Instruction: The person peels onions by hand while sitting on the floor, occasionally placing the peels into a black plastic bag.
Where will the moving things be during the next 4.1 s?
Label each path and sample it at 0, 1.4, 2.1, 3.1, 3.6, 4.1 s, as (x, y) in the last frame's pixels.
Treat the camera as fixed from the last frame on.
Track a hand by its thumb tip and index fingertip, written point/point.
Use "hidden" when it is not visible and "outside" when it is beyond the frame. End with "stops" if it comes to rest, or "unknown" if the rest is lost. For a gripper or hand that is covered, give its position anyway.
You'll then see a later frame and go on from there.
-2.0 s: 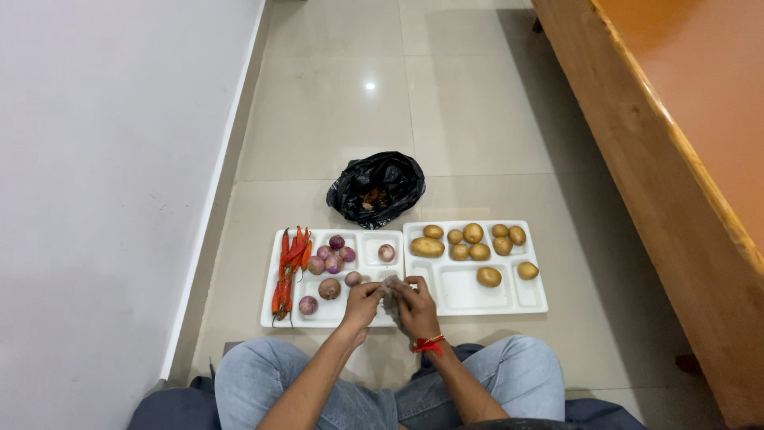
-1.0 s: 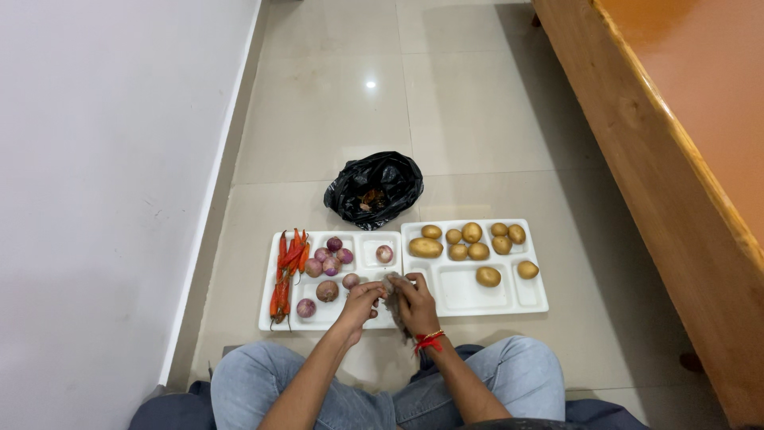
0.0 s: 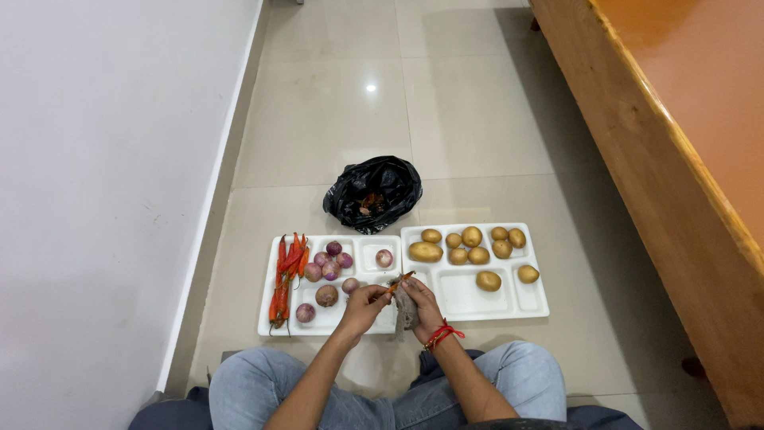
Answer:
thin orange chili: (400, 282) (397, 273) (391, 275) (393, 281) (392, 282) (389, 293)
right hand: (404, 284)/(399, 282) (395, 297)/(389, 280) (396, 302)/(386, 284) (403, 298)/(395, 283) stops

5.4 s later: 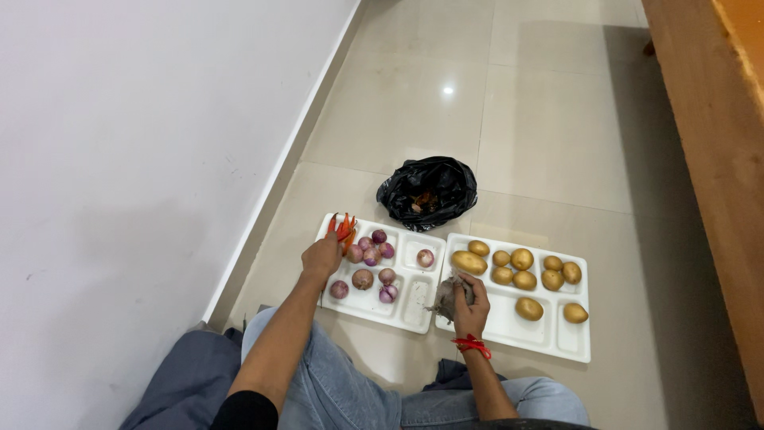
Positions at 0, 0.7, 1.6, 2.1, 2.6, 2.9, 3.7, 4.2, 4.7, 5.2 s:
grey cloth: (446, 297) (439, 292) (451, 281) (446, 286) (439, 295) (423, 305) (420, 298) (427, 301) stops
short red chili: hidden hidden hidden (414, 201) (404, 251) (412, 288) (416, 275) (416, 280) stops
left hand: (339, 246)/(332, 242) (425, 288)/(431, 276) (421, 194)/(415, 195) (409, 203)/(406, 202) (397, 258)/(399, 251) (413, 292)/(418, 289) (411, 282)/(417, 271) (415, 283)/(421, 274) (413, 279)/(419, 269) (417, 286)/(422, 276)
right hand: (457, 284)/(460, 277) (440, 294)/(442, 276) (449, 287)/(451, 272) (450, 286)/(452, 269) (446, 290)/(449, 271) (428, 304)/(427, 282) (420, 301)/(416, 282) (431, 297)/(428, 274) (426, 293)/(432, 279) (429, 296)/(427, 283)

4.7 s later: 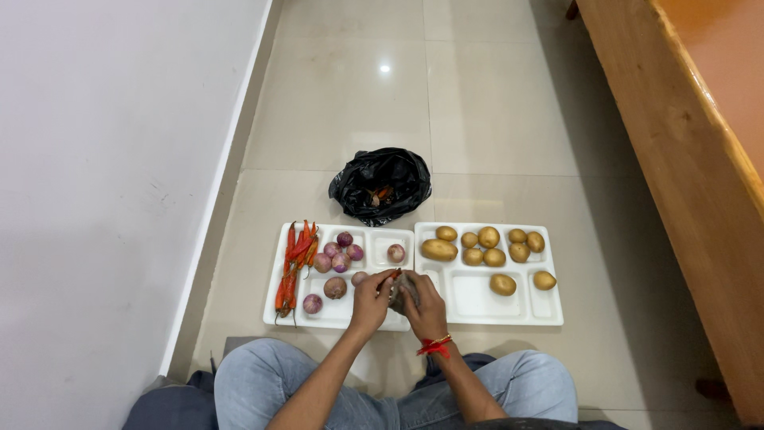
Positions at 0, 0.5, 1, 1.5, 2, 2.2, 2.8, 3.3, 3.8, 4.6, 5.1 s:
grey cloth: (403, 295) (406, 298) (418, 291) (411, 292) (402, 284) (401, 294) (403, 296) (401, 298) (408, 299) (430, 281) (412, 301)
left hand: (389, 279)/(393, 267) (394, 284)/(398, 273) (386, 280)/(396, 274) (388, 281)/(398, 277) (389, 280)/(397, 277) (389, 280)/(396, 275) (395, 285)/(400, 282) (390, 279)/(396, 277) (394, 279)/(402, 280) (396, 277)/(401, 273) (395, 281)/(398, 278)
right hand: (405, 291)/(408, 275) (408, 293)/(404, 281) (418, 286)/(418, 274) (415, 288)/(415, 272) (397, 297)/(392, 282) (405, 289)/(401, 272) (401, 289)/(402, 274) (397, 296)/(395, 283) (410, 282)/(409, 272) (428, 274)/(428, 268) (407, 284)/(405, 284)

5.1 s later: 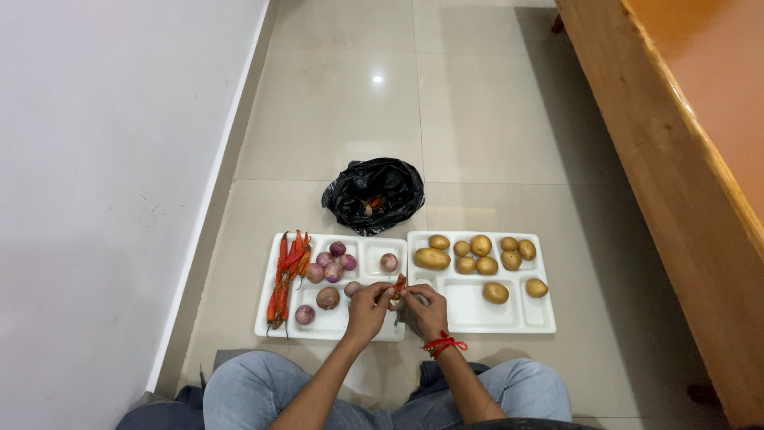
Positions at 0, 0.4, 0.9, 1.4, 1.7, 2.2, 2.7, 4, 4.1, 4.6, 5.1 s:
grey cloth: (408, 311) (405, 314) (404, 314) (401, 301) (398, 309) (422, 303) (420, 293) (429, 289) stops
short red chili: (399, 287) (400, 289) (400, 288) (389, 293) (387, 291) (303, 263) hidden (311, 264) stops
left hand: (392, 290)/(395, 287) (392, 291)/(394, 288) (392, 291)/(395, 289) (386, 291)/(388, 288) (381, 289)/(384, 286) (301, 259)/(299, 259) (298, 237)/(320, 244) (369, 211)/(368, 211) (371, 209)/(368, 210) (369, 209)/(368, 205) (364, 215)/(362, 214)
right hand: (403, 293)/(402, 293) (402, 295)/(400, 294) (403, 295)/(398, 296) (399, 295)/(397, 282) (402, 300)/(397, 284) (423, 290)/(422, 277) (421, 302)/(430, 269) (429, 285)/(430, 274) stops

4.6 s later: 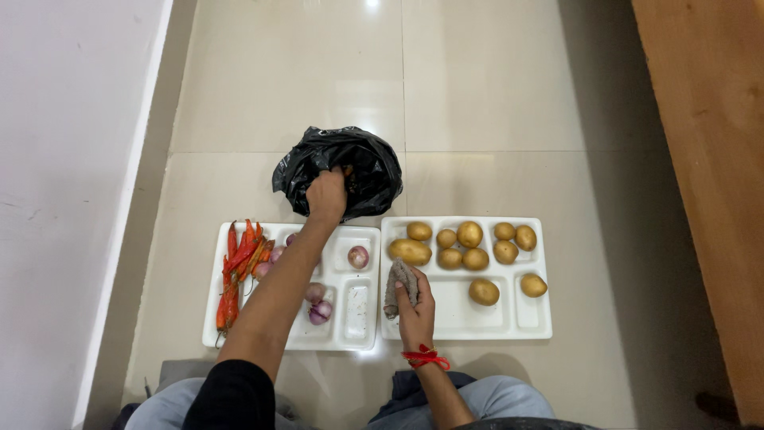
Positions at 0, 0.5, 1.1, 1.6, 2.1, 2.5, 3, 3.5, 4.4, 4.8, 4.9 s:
grey cloth: (400, 287) (402, 286) (387, 230) (343, 173) (343, 176) (354, 188) (340, 187) (374, 292) (357, 303) stops
bright orange chili: hidden (335, 190) (337, 183) (330, 177) (333, 173) (328, 173) (323, 172) (316, 249) (348, 293) stops
left hand: (336, 182)/(336, 177) (327, 194)/(325, 193) (328, 187)/(328, 180) (323, 180)/(328, 177) (321, 170)/(333, 184) (318, 173)/(333, 182) (311, 172)/(323, 186) (306, 252)/(316, 255) (343, 291)/(352, 285) (347, 292)/(358, 291) (348, 291)/(360, 290)
right hand: (399, 283)/(401, 268) (401, 285)/(405, 268) (389, 225)/(390, 206) (347, 179)/(340, 161) (349, 183)/(341, 163) (359, 200)/(353, 170) (346, 193)/(333, 172) (375, 291)/(374, 269) (355, 304)/(352, 284) stops

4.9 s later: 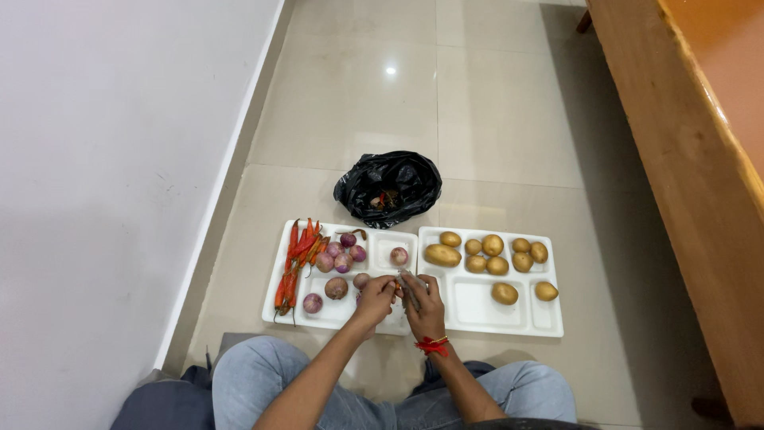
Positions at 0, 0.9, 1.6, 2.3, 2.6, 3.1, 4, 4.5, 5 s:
grey cloth: (408, 288) (412, 288) (405, 288) (431, 286) (438, 282) (457, 217) (451, 211) (442, 210) (451, 261)
black plastic bag: (388, 188) (388, 188) (388, 188) (388, 188) (388, 188) (387, 194) (404, 194) (399, 190) (399, 190)
bright orange chili: (396, 285) (398, 281) (338, 288) (287, 294) hidden hidden hidden (300, 284) (300, 284)
left hand: (395, 284)/(405, 285) (395, 281)/(404, 278) (396, 284)/(404, 286) (285, 278)/(280, 272) (309, 271)/(302, 264) (367, 205)/(333, 207) (371, 217)/(351, 209) (383, 212)/(387, 213) (390, 206)/(388, 204)
right hand: (408, 296)/(405, 273) (411, 288)/(409, 270) (405, 293)/(401, 275) (432, 279)/(433, 265) (439, 275)/(440, 266) (438, 206)/(445, 215) (438, 207)/(452, 200) (432, 204)/(437, 199) (442, 252)/(444, 247)

